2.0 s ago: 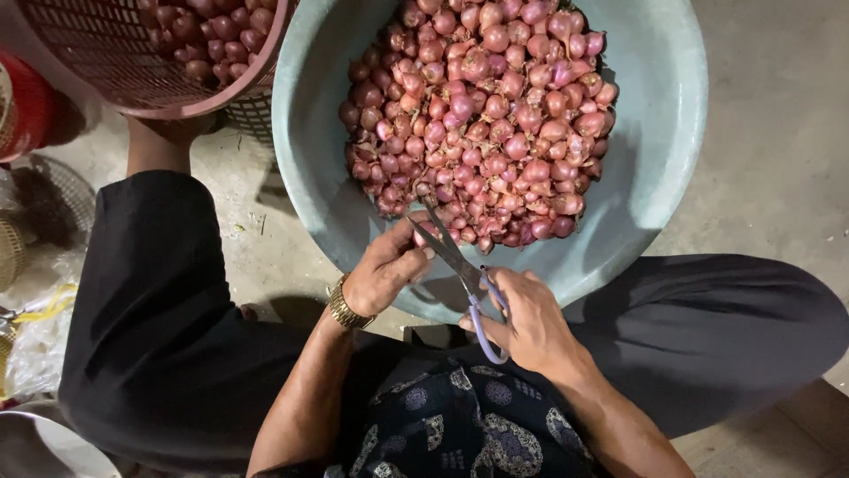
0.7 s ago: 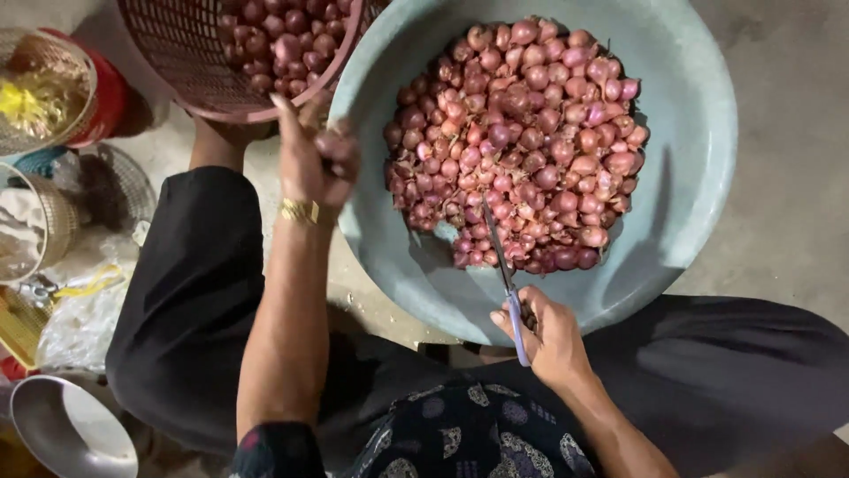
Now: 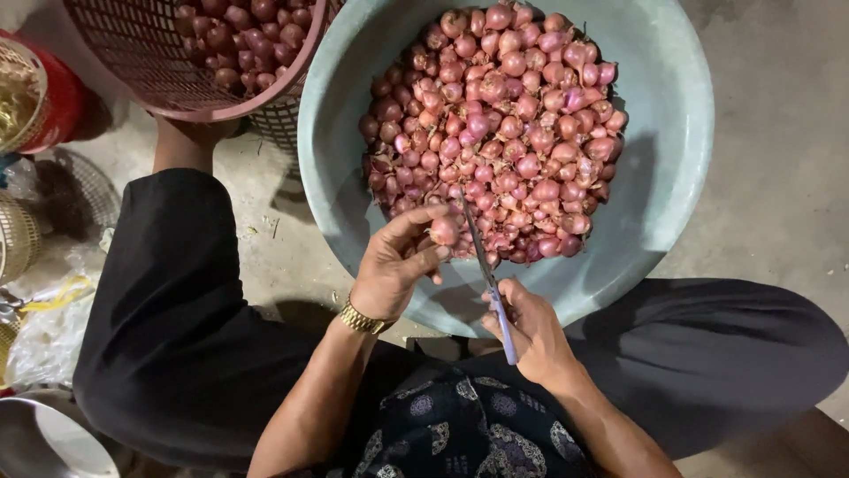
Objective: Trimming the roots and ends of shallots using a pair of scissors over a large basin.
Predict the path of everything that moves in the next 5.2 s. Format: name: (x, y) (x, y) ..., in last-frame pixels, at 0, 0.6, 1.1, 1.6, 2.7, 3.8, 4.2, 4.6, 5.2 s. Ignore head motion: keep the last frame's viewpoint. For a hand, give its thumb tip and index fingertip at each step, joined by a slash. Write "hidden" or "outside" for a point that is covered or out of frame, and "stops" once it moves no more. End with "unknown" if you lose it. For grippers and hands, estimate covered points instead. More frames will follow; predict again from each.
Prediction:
purple-handled scissors: (491, 283) (490, 281) (483, 281) (479, 283) (489, 287) (530, 255) (527, 260) (521, 261) (489, 277)
left hand: (448, 249)/(444, 203) (442, 239)/(436, 198) (449, 253)/(442, 220) (441, 244)/(432, 219) (441, 243)/(454, 230) (470, 224)/(465, 194) (457, 238)/(450, 240) (443, 258)/(436, 247) (429, 207)/(436, 188)
right hand: (483, 312)/(486, 301) (477, 323)/(490, 301) (465, 326)/(501, 295) (463, 327)/(500, 309) (472, 332)/(493, 300) (515, 283)/(509, 292) (508, 286)/(508, 300) (498, 289)/(504, 297) (477, 317)/(491, 294)

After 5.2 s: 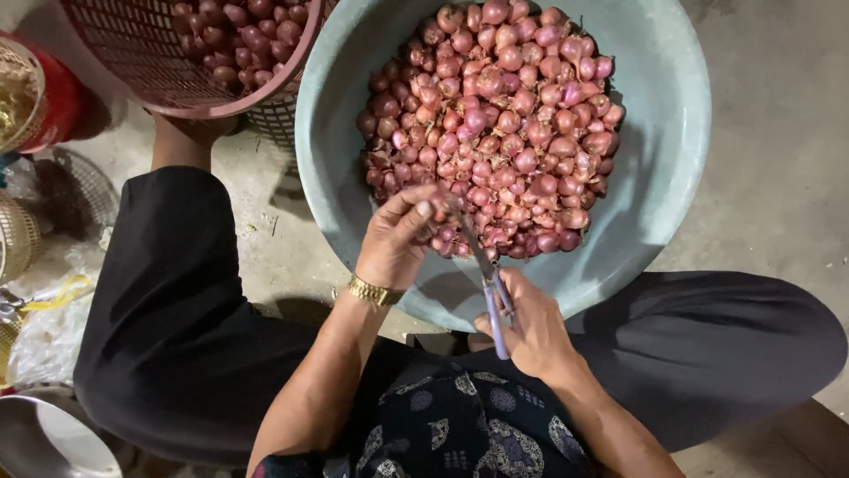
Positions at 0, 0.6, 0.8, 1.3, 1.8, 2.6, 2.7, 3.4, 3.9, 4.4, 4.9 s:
pink shallot: (439, 206) (459, 244) (448, 230) (456, 233) (453, 227) hidden hidden hidden hidden hidden hidden
purple-pink shallot: hidden (429, 240) hidden hidden hidden (431, 216) (431, 221) (434, 231) (434, 233) (424, 229) (427, 235)
left hand: (426, 203)/(433, 184) (457, 239)/(458, 220) (438, 221)/(445, 206) (448, 229)/(451, 215) (438, 216)/(444, 206) (432, 218)/(432, 186) (436, 230)/(433, 192) (450, 245)/(437, 212) (452, 245)/(428, 221) (432, 238)/(432, 198) (441, 253)/(433, 215)
right hand: (476, 313)/(489, 289) (477, 309)/(489, 299) (487, 311)/(491, 294) (477, 324)/(492, 296) (481, 306)/(487, 316) (476, 313)/(487, 294) (473, 317)/(491, 287) (469, 312)/(490, 309) (468, 316)/(490, 312) (465, 325)/(497, 301) (463, 327)/(501, 300)

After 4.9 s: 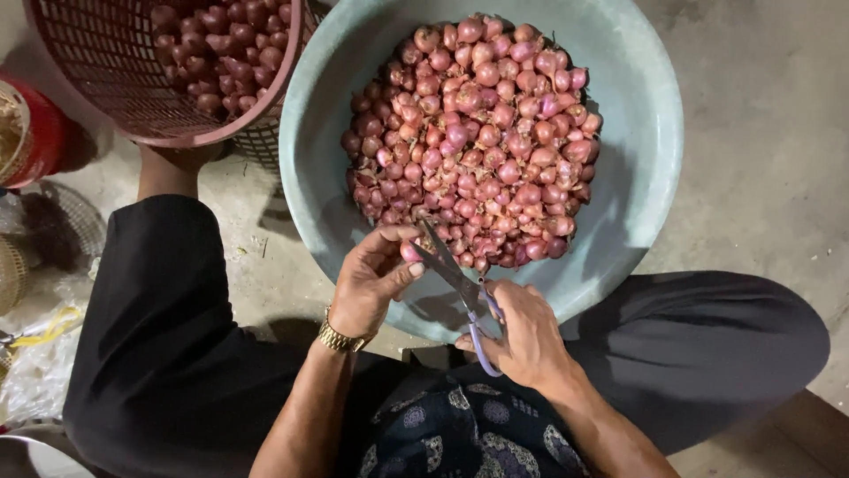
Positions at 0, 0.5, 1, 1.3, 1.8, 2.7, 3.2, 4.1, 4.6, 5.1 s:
purple-handled scissors: (467, 291) (468, 297) (472, 294) (470, 294) (479, 292) (491, 292) (522, 259) (498, 266) (477, 291) (472, 285)
purple-pink shallot: (413, 250) (426, 256) (418, 242) (428, 247) (406, 234) hidden hidden hidden hidden hidden
left hand: (427, 267)/(418, 230) (430, 268)/(424, 232) (433, 257)/(406, 235) (442, 254)/(421, 242) (399, 236)/(397, 218) (389, 214)/(393, 208) (454, 221)/(439, 220) (439, 222)/(436, 208) (431, 245)/(427, 215) (426, 244)/(417, 224)
right hand: (452, 339)/(489, 310) (461, 336)/(479, 325) (458, 336)/(487, 317) (460, 331)/(483, 322) (468, 320)/(484, 325) (478, 318)/(484, 303) (519, 287)/(498, 288) (482, 297)/(486, 299) (473, 324)/(473, 303) (455, 327)/(481, 297)

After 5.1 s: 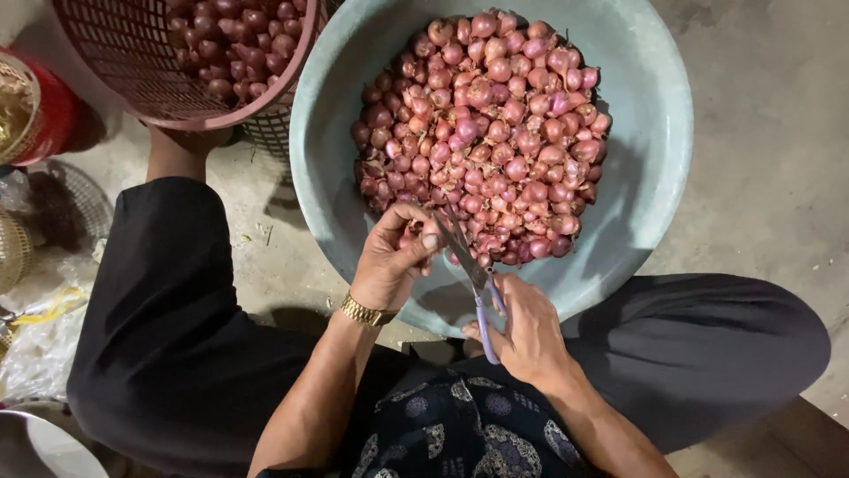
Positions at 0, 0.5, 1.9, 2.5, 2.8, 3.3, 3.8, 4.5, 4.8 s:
pink shallot: hidden hidden hidden hidden (422, 219) (431, 237) (432, 250) (421, 222) (441, 239)
left hand: (434, 238)/(425, 218) (423, 228)/(417, 213) (423, 228)/(434, 205) (317, 140)/(329, 131) (427, 228)/(417, 177) (440, 258)/(433, 223) (443, 261)/(441, 232) (420, 229)/(417, 206) (446, 246)/(441, 224)
right hand: (460, 321)/(486, 293) (468, 316)/(487, 313) (473, 314)/(485, 308) (478, 311)/(484, 302) (473, 317)/(477, 306) (456, 338)/(488, 298) (473, 317)/(483, 320) (463, 328)/(484, 291) (461, 320)/(493, 287)

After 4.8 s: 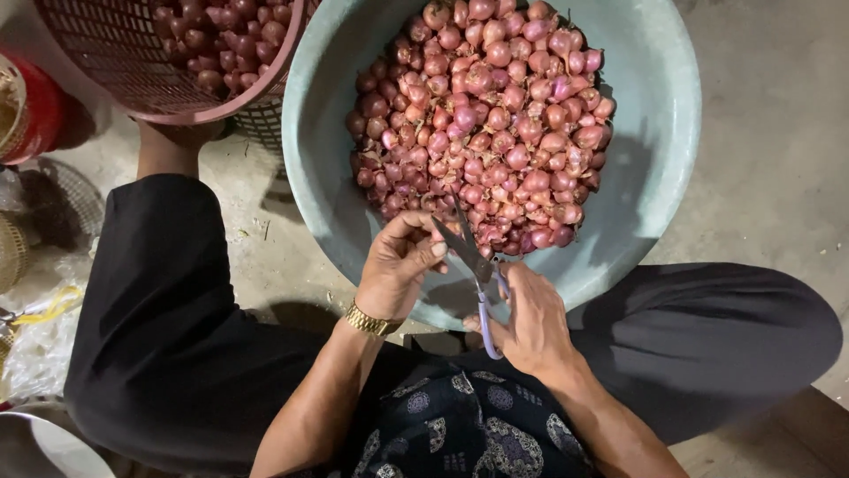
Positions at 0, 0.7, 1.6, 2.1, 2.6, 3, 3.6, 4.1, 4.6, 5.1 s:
purple-handled scissors: (482, 272) (484, 277) (479, 277) (491, 272) (497, 276) (526, 247) (523, 242) (563, 264) (561, 352) (550, 346)
pink shallot: (439, 235) (435, 231) (438, 236) (429, 229) (406, 209) hidden hidden hidden hidden hidden
pink shallot: hidden hidden hidden hidden hidden hidden hidden (488, 212) (502, 295) (511, 307)
left hand: (444, 243)/(439, 220) (453, 244)/(435, 219) (449, 244)/(433, 233) (430, 238)/(419, 215) (389, 204)/(401, 188) (439, 199)/(435, 192) (464, 243)/(462, 235) (491, 225)/(492, 207) (499, 315)/(501, 265) (503, 311)/(512, 284)
right hand: (461, 318)/(494, 283) (470, 315)/(491, 306) (467, 316)/(491, 292) (479, 306)/(490, 299) (485, 302)/(495, 296) (519, 277)/(504, 278) (515, 271)/(506, 273) (532, 299)/(532, 294) (535, 415)/(575, 376) (533, 391)/(568, 375)

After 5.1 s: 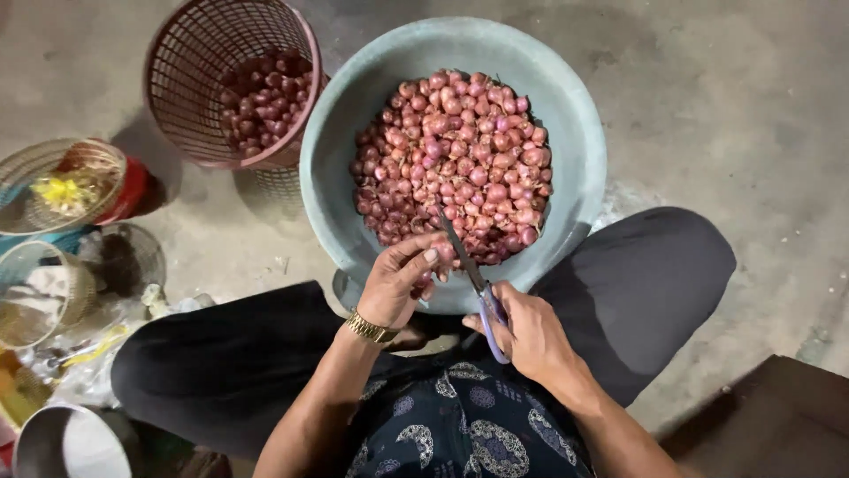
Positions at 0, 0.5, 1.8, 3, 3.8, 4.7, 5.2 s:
purple-handled scissors: (479, 285) (471, 266) (467, 241) (441, 250) (450, 245) (462, 241) (481, 210)
pink shallot: (442, 250) (429, 232) hidden hidden hidden hidden hidden
purple-pink shallot: hidden (408, 256) (407, 208) (404, 219) (395, 202) hidden hidden
left hand: (433, 249)/(443, 235) (410, 230)/(431, 217) (393, 201)/(404, 194) (407, 229)/(403, 207) (387, 204)/(392, 190) (339, 163)/(354, 173) (460, 270)/(467, 257)
right hand: (468, 322)/(497, 311) (455, 315)/(490, 277) (454, 270)/(465, 263) (430, 292)/(458, 262) (445, 279)/(455, 260) (452, 263)/(458, 260) (472, 230)/(469, 242)

